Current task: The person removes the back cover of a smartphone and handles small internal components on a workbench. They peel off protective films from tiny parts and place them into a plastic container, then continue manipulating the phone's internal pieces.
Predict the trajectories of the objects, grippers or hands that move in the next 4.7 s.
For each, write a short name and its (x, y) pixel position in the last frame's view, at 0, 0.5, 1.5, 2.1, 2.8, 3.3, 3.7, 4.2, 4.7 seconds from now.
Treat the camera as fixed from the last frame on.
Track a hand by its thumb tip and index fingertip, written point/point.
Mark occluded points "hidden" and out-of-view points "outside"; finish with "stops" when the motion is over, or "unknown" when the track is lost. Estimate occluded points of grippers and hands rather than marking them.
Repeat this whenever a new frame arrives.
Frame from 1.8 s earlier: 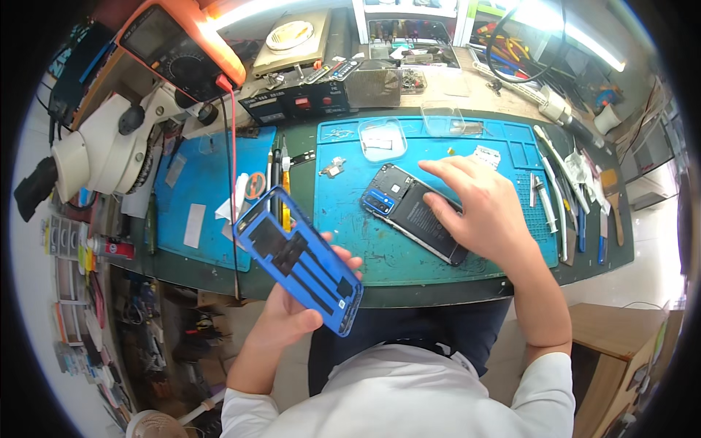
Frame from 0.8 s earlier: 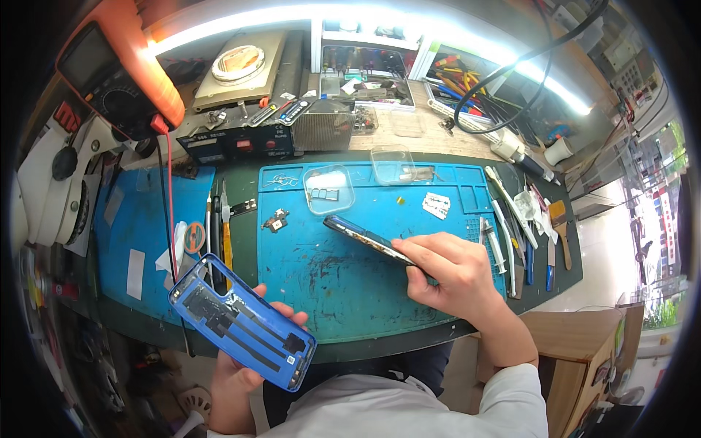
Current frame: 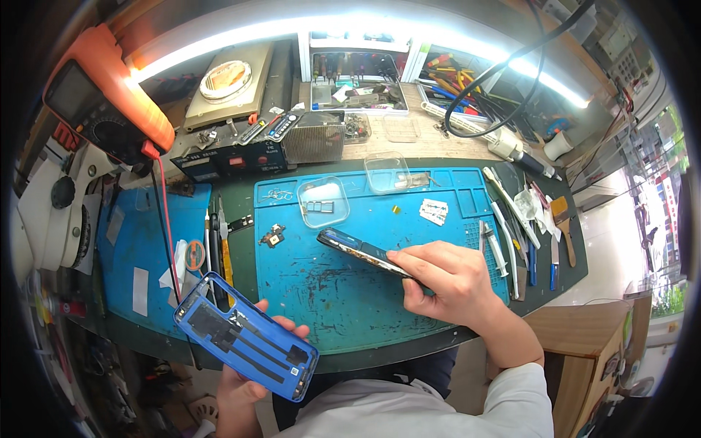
blue phone back cover: (246, 336) (245, 336) (256, 345) (384, 302) (430, 119) stops
opened black smartphone: (372, 255) (367, 275) (364, 278) (364, 278) (376, 272) (371, 270) (371, 270) (391, 271) (391, 277)
white syringe: (495, 251) (495, 251) (495, 251) (495, 251) (495, 251) (495, 251) (495, 251) (495, 251) (506, 237)
left hand: (260, 388)/(260, 300) (257, 390)/(261, 298) (299, 390)/(265, 290) (348, 376)/(335, 306) (361, 297)/(385, 235) (312, 242)/(324, 218) (334, 271)/(347, 223) (364, 303)/(374, 243) (302, 246)/(326, 240)
right hand: (410, 275)/(394, 258) (393, 304)/(381, 284) (380, 321)/(367, 300) (435, 287)/(428, 286) (482, 152)/(482, 154) (547, 227)/(548, 227) (531, 241)/(541, 225) (500, 238)/(503, 226) (503, 236)/(507, 224)

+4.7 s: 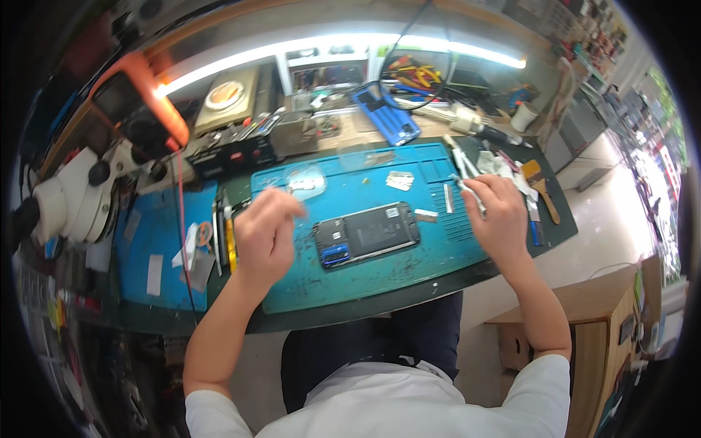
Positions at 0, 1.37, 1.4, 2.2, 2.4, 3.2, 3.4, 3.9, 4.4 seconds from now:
precision screwdriver: hidden hidden hidden hidden hidden hidden (340, 89) (330, 154) (393, 157)
left hand: (285, 207)/(302, 200) (285, 220)/(295, 185) (286, 221)/(295, 186) (309, 228)/(321, 194) (309, 228)/(318, 193) (296, 223)/(289, 177) (289, 219)/(282, 174) (344, 160)/(352, 159) (332, 256)/(319, 192)
right hand: (468, 194)/(469, 183) (350, 103)/(355, 91) (349, 96)/(358, 88) (303, 103)/(314, 95) (308, 101)/(314, 90) (316, 83)/(321, 78) (355, 101)/(362, 98) (387, 187)/(383, 177) (395, 153)/(390, 124)

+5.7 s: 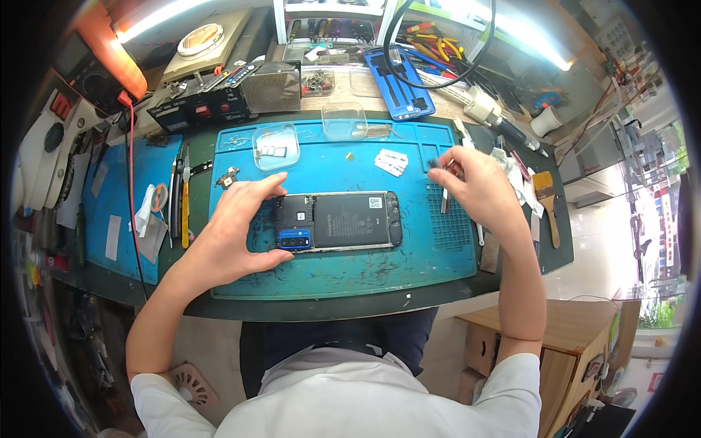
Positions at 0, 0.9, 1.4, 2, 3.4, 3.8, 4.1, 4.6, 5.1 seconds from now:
precision screwdriver: (453, 173) (331, 173) (327, 174) (317, 163) (333, 153) (393, 115) (403, 113) (420, 111) (345, 160)
empty clear plastic container: (344, 122) (344, 122) (344, 122) (344, 122) (344, 122) (344, 122) (327, 136) (327, 143) (327, 143)
left hand: (283, 257)/(286, 176) (303, 206)/(317, 195) (302, 208)/(318, 194) (318, 194)/(321, 137) (320, 199)/(315, 187) (254, 132)/(248, 127) (277, 153)/(270, 147) (330, 147)/(333, 135) (290, 202)/(301, 191)
right hand: (435, 174)/(442, 169) (325, 177)/(306, 129) (325, 180)/(300, 141) (309, 174)/(286, 127) (336, 159)/(317, 100) (385, 122)/(375, 102) (352, 159)/(344, 152) (403, 107)/(395, 110) (335, 172)/(333, 113)

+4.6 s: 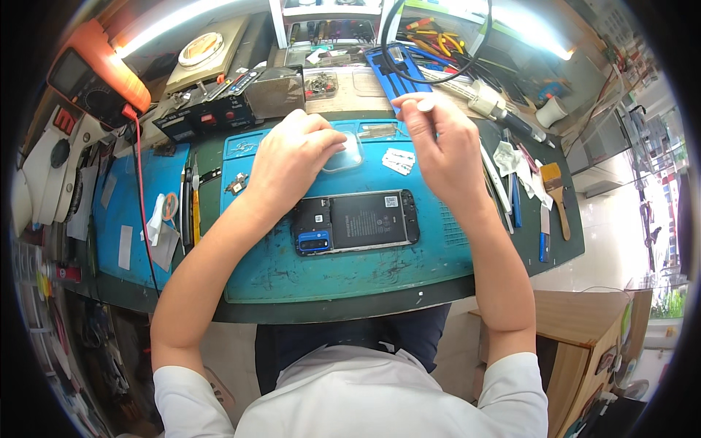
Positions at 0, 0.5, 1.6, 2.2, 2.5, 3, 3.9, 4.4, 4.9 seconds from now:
precision screwdriver: (425, 109) (352, 162) (325, 192) (328, 192) (329, 191) (371, 156) (343, 201) (330, 225) (335, 220)
left hand: (337, 148)/(340, 137) (300, 205)/(311, 194) (323, 218)/(333, 150) (334, 221)/(336, 161) (332, 218)/(336, 171) (320, 180)/(319, 173) (320, 252)/(333, 221) (331, 245)/(338, 174) (336, 249)/(335, 213)
right hand: (408, 106)/(400, 109) (344, 174)/(338, 115) (328, 202)/(294, 161) (335, 198)/(294, 152) (337, 197)/(297, 149) (368, 161)/(365, 91) (332, 227)/(292, 204) (330, 241)/(292, 198) (341, 230)/(301, 187)

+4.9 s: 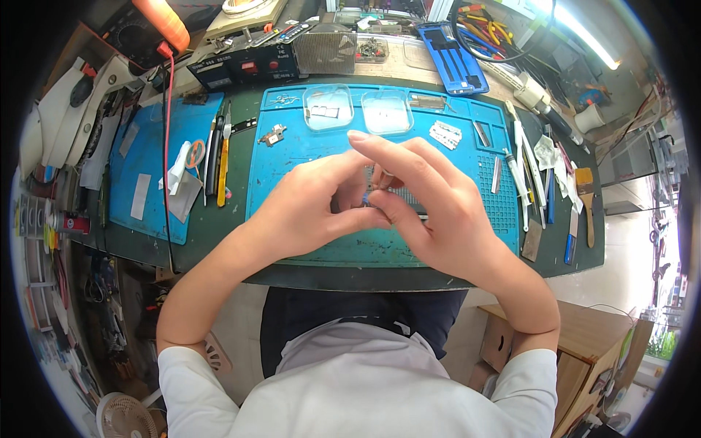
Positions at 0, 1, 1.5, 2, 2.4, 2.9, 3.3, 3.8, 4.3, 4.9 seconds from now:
precision screwdriver: (383, 180) (376, 161) hidden hidden hidden hidden hidden (382, 158) (388, 143) (357, 157)
left hand: (373, 215)/(377, 177) (338, 163)/(343, 153) (342, 183)/(356, 131) (328, 191)/(329, 120) (324, 191)/(330, 129) (318, 194)/(323, 125) (323, 190)/(319, 123) (339, 182)/(335, 170) (375, 108)/(382, 94) (329, 192)/(336, 181)
right hand: (385, 193)/(354, 137) (380, 165)/(361, 113) (356, 172)/(321, 121) (331, 181)/(307, 126) (330, 191)/(306, 124) (326, 187)/(310, 123) (325, 184)/(317, 120) (373, 148)/(374, 79) (387, 157)/(375, 100) (364, 158)/(338, 117)

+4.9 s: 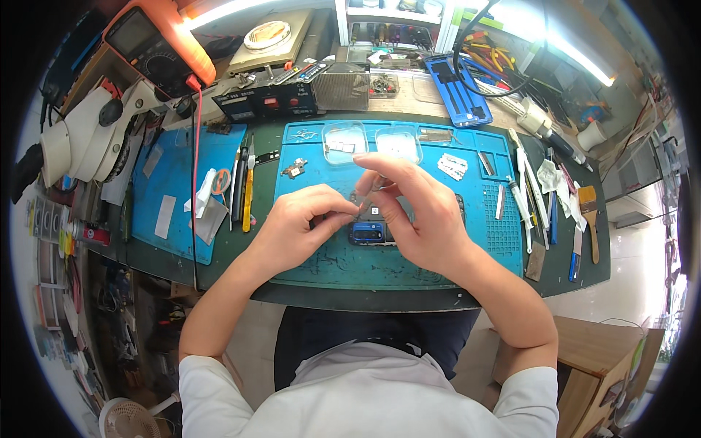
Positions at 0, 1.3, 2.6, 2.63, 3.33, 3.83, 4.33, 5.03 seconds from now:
precision screwdriver: (372, 192) (356, 179) (361, 183) (362, 181) (374, 184) (353, 203) (351, 205) (352, 195)
left hand: (346, 221)/(353, 211) (369, 204)/(357, 163) (361, 212)/(352, 191) (361, 213)/(351, 193) (375, 152)/(376, 147) (336, 220)/(343, 191) (351, 224)/(358, 165) (359, 222)/(358, 165)
right hand: (379, 192)/(356, 157) (355, 184)/(326, 151) (365, 182)/(333, 138) (366, 180)/(336, 136) (376, 183)/(358, 136) (359, 203)/(330, 171) (343, 216)/(322, 181) (349, 212)/(321, 171)

